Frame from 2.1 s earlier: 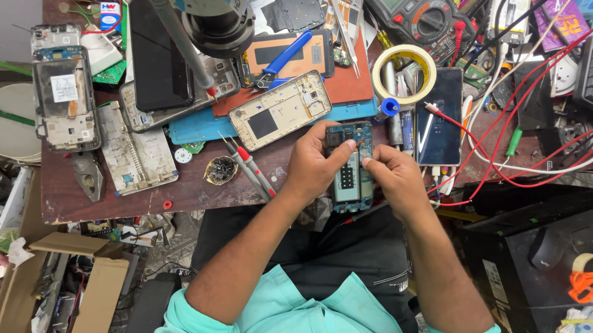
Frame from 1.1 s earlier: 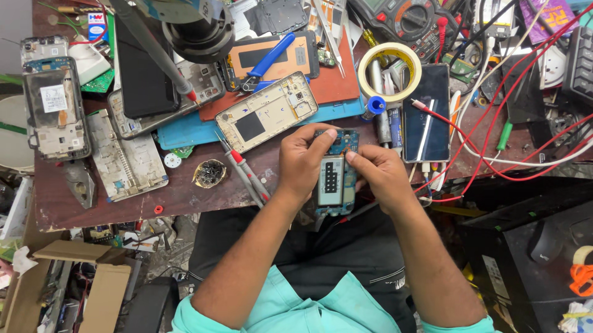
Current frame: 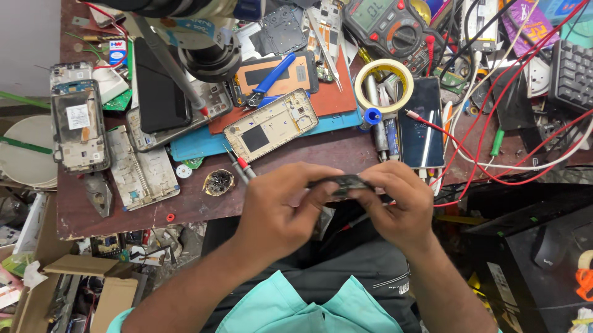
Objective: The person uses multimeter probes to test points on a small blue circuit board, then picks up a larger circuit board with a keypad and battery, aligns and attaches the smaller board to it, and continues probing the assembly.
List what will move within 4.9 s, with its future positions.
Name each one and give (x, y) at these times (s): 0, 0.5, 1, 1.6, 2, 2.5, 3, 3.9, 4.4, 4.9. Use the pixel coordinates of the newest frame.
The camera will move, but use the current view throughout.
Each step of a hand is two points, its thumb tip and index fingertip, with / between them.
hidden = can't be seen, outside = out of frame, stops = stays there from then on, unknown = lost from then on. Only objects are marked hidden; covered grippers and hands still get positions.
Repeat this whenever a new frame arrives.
opened phone with blue circuit board and battery: (347, 186) (338, 186) (338, 197) (330, 191) (337, 195) (353, 201) (353, 189) (352, 208) (352, 209) (336, 188)
left hand: (332, 187)/(334, 172) (287, 158)/(295, 149) (311, 177)/(313, 158) (298, 165)/(296, 151) (322, 184)/(317, 169) (342, 209)/(336, 195) (341, 202)/(319, 175) (325, 247)/(323, 247) (333, 247)/(326, 249) (314, 185)/(300, 162)
right hand: (354, 189)/(361, 176) (381, 201)/(372, 188) (383, 204)/(376, 194) (392, 198)/(376, 171) (394, 199)/(382, 176) (377, 200)/(386, 187) (388, 192)/(402, 184) (380, 195)/(406, 198) (378, 203)/(398, 203) (362, 202)/(372, 173)

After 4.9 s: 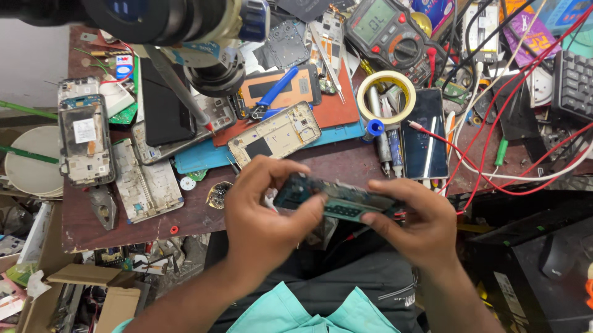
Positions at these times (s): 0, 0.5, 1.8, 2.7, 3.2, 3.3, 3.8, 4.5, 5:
opened phone with blue circuit board and battery: (339, 201) (335, 201) (338, 222) (288, 200) (283, 202) (289, 206) (343, 287) (310, 224) (309, 223)
left hand: (317, 198)/(303, 175) (315, 186)/(309, 165) (338, 211)/(338, 198) (292, 162)/(299, 168) (294, 161)/(297, 168) (305, 169)/(303, 175) (355, 289)/(350, 270) (324, 212)/(307, 194) (323, 212)/(307, 198)
right hand: (366, 214)/(375, 185) (371, 205)/(369, 188) (394, 185)/(381, 151) (400, 277)/(402, 271) (384, 231)/(389, 223) (376, 207)/(382, 202) (336, 234)/(327, 220) (348, 224)/(352, 219) (414, 182)/(428, 184)

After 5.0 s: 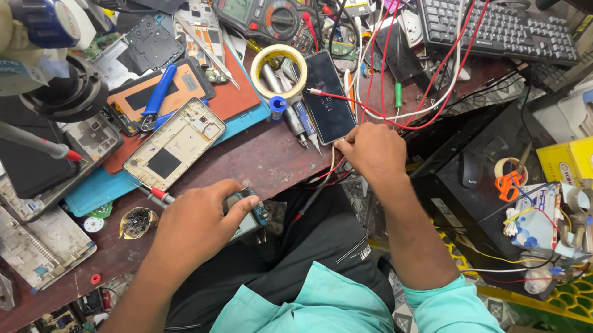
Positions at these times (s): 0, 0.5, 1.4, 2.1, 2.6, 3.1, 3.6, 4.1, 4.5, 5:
opened phone with blue circuit board and battery: (246, 216) (246, 215) (247, 217) (247, 216) (251, 203) (250, 202) (254, 204) (253, 203) (248, 205) (245, 185)
black smartphone with lit screen: (327, 97) (338, 94) (339, 96) (336, 96) (334, 91) stops
white charging cable: (398, 117) (398, 117) (398, 117) (398, 117) (398, 117) (423, 108) (426, 110) (419, 111) (433, 105) (419, 112)
left hand: (254, 201)/(237, 193) (253, 201)/(237, 195) (256, 203)/(240, 196) (257, 201)/(244, 189) (258, 194)/(243, 181) (256, 191)/(241, 185) (259, 193)/(244, 189) (260, 193)/(247, 187) (259, 184)/(248, 181) (250, 167)/(239, 162)
right hand: (336, 143)/(349, 141) (353, 138)/(362, 133) (359, 138)/(368, 133) (355, 132)/(364, 125) (294, 146)/(297, 129) (361, 17)/(364, 13) (347, 17)/(362, 18) (357, 1)/(367, 4) outside (317, 114)/(311, 106)

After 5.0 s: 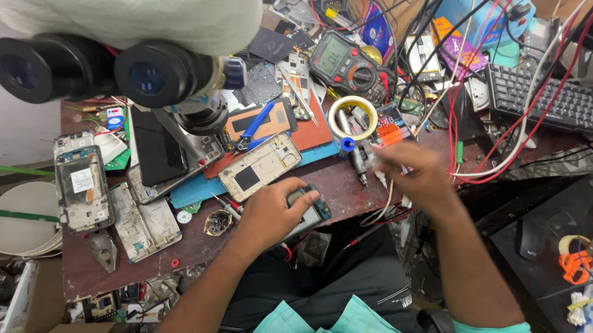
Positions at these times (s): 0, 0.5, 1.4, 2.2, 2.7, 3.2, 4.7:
opened phone with blue circuit board and battery: (306, 211) (308, 206) (304, 208) (307, 209) (296, 208) (291, 210) (297, 180)
white charging cable: (482, 173) (442, 180) (424, 182) (422, 182) (423, 181) (436, 179) (445, 182)
left hand: (315, 196)/(303, 190) (313, 195)/(302, 187) (309, 198)/(299, 191) (312, 198)/(301, 194) (304, 195)/(291, 189) (299, 190)/(286, 188) (282, 189)/(285, 173)
right hand: (382, 159)/(378, 152) (330, 188)/(328, 184) (331, 199)/(321, 194) (332, 201)/(323, 197) (319, 201)/(315, 195) (312, 224)/(315, 196) (338, 174)/(324, 162)

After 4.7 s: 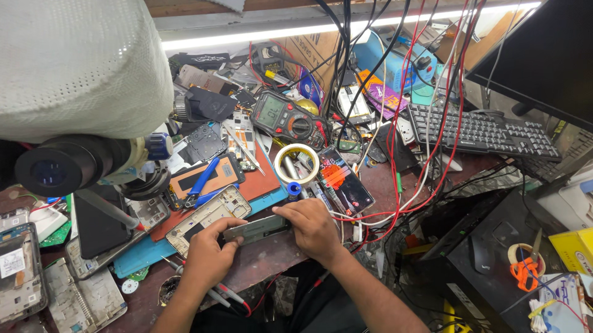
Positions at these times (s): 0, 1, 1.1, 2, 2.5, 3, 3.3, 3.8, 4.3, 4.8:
opened phone with blue circuit board and battery: (254, 229) (279, 236) (279, 239) (275, 240) (295, 257) (312, 252) (319, 257) (315, 252) (311, 252) (306, 247)
white charging cable: (385, 215) (396, 213) (395, 209) (369, 221) stops
left hand: (240, 240)/(243, 223) (255, 262)/(256, 254) (256, 265)/(254, 257) (259, 267)/(259, 260) (261, 295)/(255, 294) (252, 264)/(250, 258) (261, 274)/(286, 251) (284, 291)/(287, 254) (265, 273)/(281, 248) (278, 270)/(281, 245)
right hand: (291, 218)/(276, 209) (318, 229)/(314, 219) (321, 229)/(318, 220) (310, 244)/(304, 207) (316, 244)/(310, 246) (330, 246)/(326, 250) (338, 248)/(336, 249) (335, 249)/(331, 249) (328, 248)/(324, 248) (324, 245)/(320, 245)

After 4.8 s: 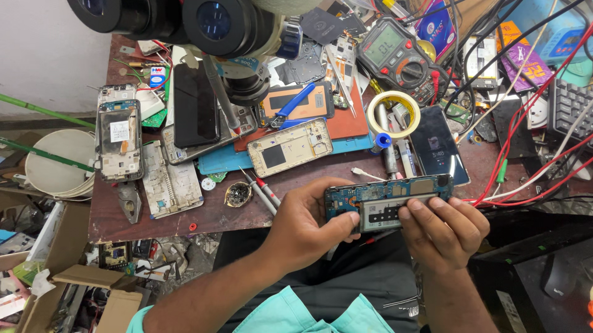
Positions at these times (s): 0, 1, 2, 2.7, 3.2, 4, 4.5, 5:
opened phone with blue circuit board and battery: (385, 203) (325, 188) (332, 184) (335, 184) (339, 211) (310, 204) (315, 180) (299, 175)
left hand: (351, 215)/(358, 193) (320, 185)/(323, 178) (316, 171)/(329, 158) (325, 176)/(330, 157) (332, 194)/(339, 174) (303, 210)/(308, 181) (305, 177)/(303, 157) (296, 169)/(292, 154)
right hand: (401, 208)/(398, 206) (321, 215)/(321, 184) (328, 213)/(328, 172) (329, 209)/(345, 171) (353, 196)/(360, 190) (332, 207)/(335, 205) (328, 183)/(332, 174) (317, 188)/(318, 181)

